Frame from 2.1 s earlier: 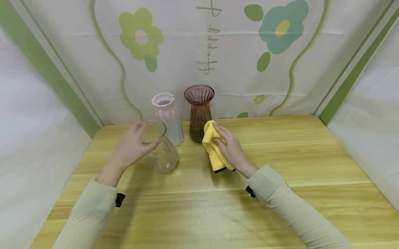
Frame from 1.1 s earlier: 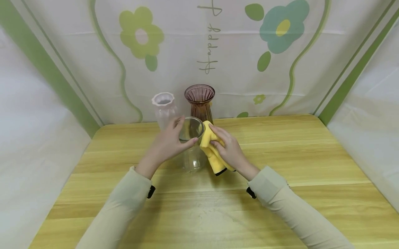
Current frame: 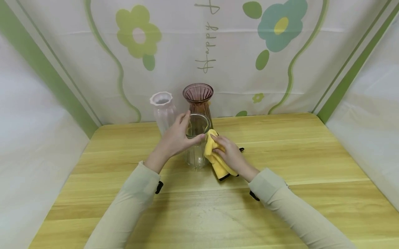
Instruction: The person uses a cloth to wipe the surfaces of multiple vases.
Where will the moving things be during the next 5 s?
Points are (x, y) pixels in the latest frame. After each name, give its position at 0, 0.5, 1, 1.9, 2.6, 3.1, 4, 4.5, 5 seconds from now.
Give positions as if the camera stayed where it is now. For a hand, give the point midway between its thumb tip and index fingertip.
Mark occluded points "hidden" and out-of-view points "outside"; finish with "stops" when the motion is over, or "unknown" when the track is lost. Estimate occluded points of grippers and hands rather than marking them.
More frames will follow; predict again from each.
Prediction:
right hand: (211, 143) (213, 146) (210, 135) (213, 146) (210, 138) (213, 148) (210, 140) (212, 145) (209, 138)

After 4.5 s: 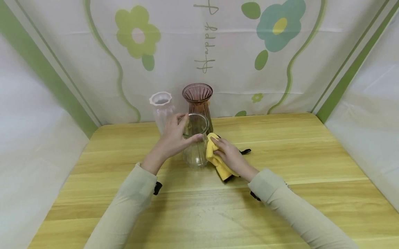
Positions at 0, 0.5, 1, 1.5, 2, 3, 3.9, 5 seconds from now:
yellow cloth: (219, 158) (213, 152) (220, 159) (216, 152) (217, 155) (215, 152) (218, 156) (220, 158)
right hand: (212, 145) (208, 138) (212, 147) (210, 138) (210, 141) (209, 137) (210, 141) (212, 145)

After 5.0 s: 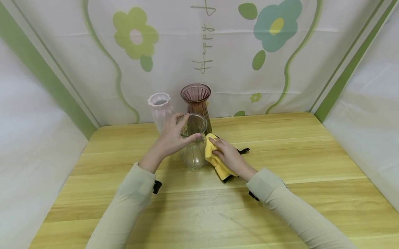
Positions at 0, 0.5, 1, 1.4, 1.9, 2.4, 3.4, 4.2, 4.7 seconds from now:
yellow cloth: (219, 158) (214, 153) (217, 156) (219, 157) (214, 152) (219, 158) (213, 151) (218, 156) (213, 151)
right hand: (210, 145) (208, 139) (210, 143) (210, 144) (208, 138) (211, 145) (207, 137) (210, 143) (208, 136)

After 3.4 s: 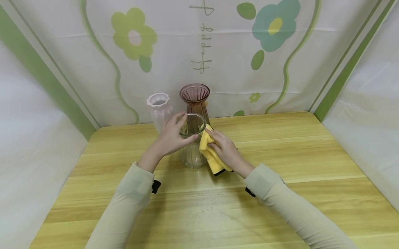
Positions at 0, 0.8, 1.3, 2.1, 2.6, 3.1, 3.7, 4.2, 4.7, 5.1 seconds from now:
yellow cloth: (212, 151) (217, 156) (213, 151) (218, 157) (212, 149) (217, 155) (215, 153) (212, 152) (219, 152) (242, 139)
left hand: (191, 124) (191, 123) (190, 124) (191, 123) (190, 124) (192, 124) (190, 123) (189, 123) (188, 119) (171, 110)
right hand: (207, 137) (209, 143) (207, 136) (209, 143) (207, 135) (209, 142) (208, 139) (206, 138) (214, 138) (240, 123)

